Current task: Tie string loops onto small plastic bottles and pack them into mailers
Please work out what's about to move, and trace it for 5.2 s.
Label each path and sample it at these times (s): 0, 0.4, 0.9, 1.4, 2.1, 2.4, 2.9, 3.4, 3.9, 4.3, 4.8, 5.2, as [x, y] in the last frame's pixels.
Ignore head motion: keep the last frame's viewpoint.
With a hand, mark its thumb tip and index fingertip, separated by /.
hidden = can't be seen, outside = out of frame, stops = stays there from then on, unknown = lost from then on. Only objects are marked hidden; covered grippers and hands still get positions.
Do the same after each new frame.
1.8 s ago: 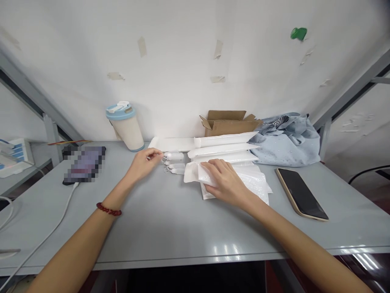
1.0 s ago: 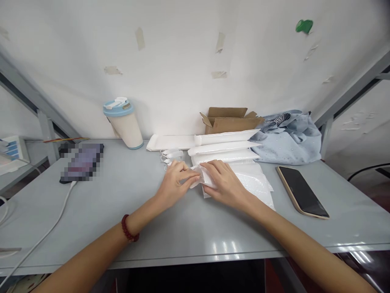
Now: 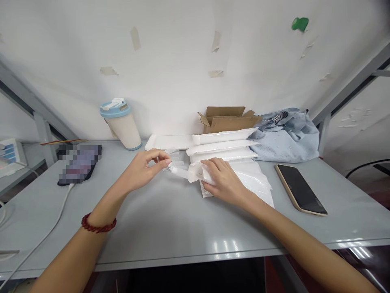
white bubble mailer: [228, 174] [227, 177] [227, 180] [227, 183] [216, 182] [221, 167] [223, 166] [222, 167] [223, 166] [221, 167] [221, 168] [218, 168]
small plastic bottle: [179, 171] [191, 171] hidden hidden hidden hidden hidden hidden hidden hidden hidden hidden
small plastic bottle: hidden [170, 152] [170, 152] [170, 152] [170, 152] [170, 152] [170, 152] [168, 153] [158, 148] [167, 147] [175, 163] [174, 164]
left hand: [171, 159]/[170, 164] [189, 172]/[190, 176] [195, 185]/[196, 191] [195, 185]/[196, 199] [190, 171]/[186, 183] [155, 152]/[158, 150] [160, 156]/[162, 153] [162, 159]/[160, 162] [150, 146]/[149, 148] [157, 146]/[157, 147] [168, 159]/[169, 161] [187, 169]/[180, 183]
right hand: [206, 180]/[200, 165] [205, 184]/[198, 167] [204, 190]/[194, 172] [203, 191]/[193, 176] [208, 193]/[196, 165] [216, 176]/[209, 153] [219, 172]/[212, 151] [218, 174]/[211, 153] [219, 173]/[211, 152] [218, 175]/[209, 154] [217, 176]/[207, 155] [212, 175]/[195, 164]

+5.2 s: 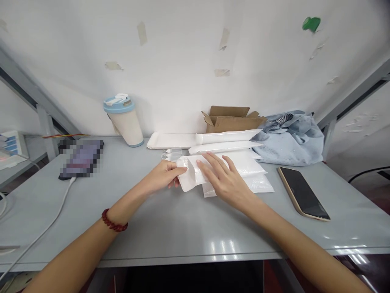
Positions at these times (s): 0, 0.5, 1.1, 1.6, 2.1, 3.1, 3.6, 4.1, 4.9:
white bubble mailer: [222, 168] [233, 167] [235, 181] [233, 179] [234, 174] [233, 176] [233, 176] [233, 176] hidden
white bubble mailer: [179, 141] [179, 141] [179, 141] [179, 141] [180, 140] [179, 138] [161, 127] [226, 127] [224, 173]
left hand: [189, 168]/[181, 182] [193, 180]/[203, 173] [205, 181]/[201, 188] [163, 150]/[166, 150] [154, 150]/[160, 149] [150, 149]/[158, 138] [129, 135]/[131, 123] [183, 170]/[197, 156] [192, 179]/[194, 176]
right hand: [215, 175]/[198, 163] [213, 174]/[204, 177] [206, 186]/[210, 176] [215, 201]/[207, 177] [211, 187]/[211, 170] [210, 186]/[210, 169] [204, 187]/[207, 165] [218, 174]/[205, 167] [209, 192]/[201, 165]

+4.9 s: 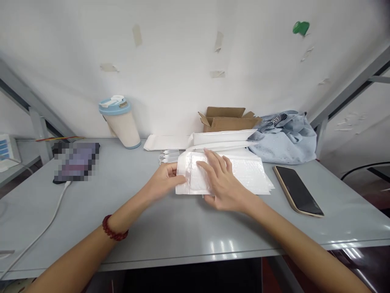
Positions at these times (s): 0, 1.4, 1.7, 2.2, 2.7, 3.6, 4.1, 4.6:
small plastic bottle: hidden [172, 163] [169, 154] [182, 170] hidden hidden hidden hidden
small plastic bottle: [176, 169] [176, 169] [176, 169] hidden hidden [174, 167] [172, 181] hidden
left hand: [189, 179]/[191, 177] [168, 168]/[168, 163] [167, 160]/[165, 159] [179, 172]/[183, 173] [184, 168]/[187, 170] [164, 170]/[161, 174] [166, 169]/[163, 174] [187, 178]/[187, 192]
right hand: [207, 192]/[198, 165] [211, 175]/[204, 165] [211, 174]/[205, 164] [209, 177]/[203, 164] [207, 179]/[201, 166] [208, 175]/[205, 162] [208, 176]/[203, 164] [205, 184]/[198, 171]

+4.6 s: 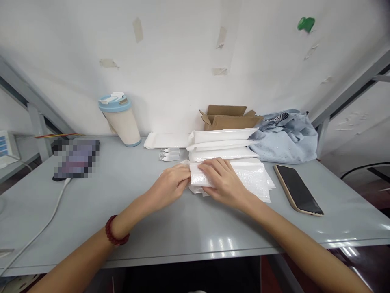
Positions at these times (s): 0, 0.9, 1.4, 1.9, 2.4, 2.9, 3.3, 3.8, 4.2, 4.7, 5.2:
white bubble mailer: [224, 175] [220, 166] [226, 165] [236, 169] [236, 165] [237, 167] [237, 167] [237, 167] [237, 167] hidden hidden
white bubble mailer: [174, 140] [174, 140] [174, 140] [174, 140] [174, 140] [177, 139] [184, 137] [171, 93] [227, 150] [218, 162] [223, 176]
left hand: [188, 176]/[188, 190] [177, 152]/[177, 168] [184, 170]/[195, 163] [199, 172]/[196, 181] [169, 154]/[172, 152] [151, 153]/[159, 148] [147, 153]/[156, 139] [149, 148]/[157, 129] [187, 175]/[200, 169] [183, 162]/[185, 161] [193, 178]/[188, 179]
right hand: [206, 182]/[199, 169] [215, 170]/[200, 163] [211, 173]/[199, 166] [208, 173]/[207, 171] [203, 180]/[208, 172] [203, 177]/[208, 172] [204, 177]/[209, 173] [207, 171]/[206, 161] [219, 164]/[211, 163] [212, 175]/[207, 180] [202, 194]/[196, 164]

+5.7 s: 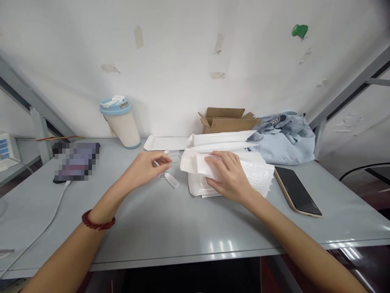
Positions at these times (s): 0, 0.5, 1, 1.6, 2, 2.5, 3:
small plastic bottle: [172, 180] [172, 159] [187, 166] hidden hidden hidden hidden
left hand: [172, 167]/[173, 168] [174, 160]/[170, 148] [185, 164]/[185, 166] [169, 161]/[172, 159] [168, 167]/[168, 168] [166, 166]/[165, 170] [159, 150]/[156, 153]
right hand: [210, 175]/[206, 162] [208, 176]/[205, 161] [205, 179]/[202, 164] [205, 181]/[203, 163] stops

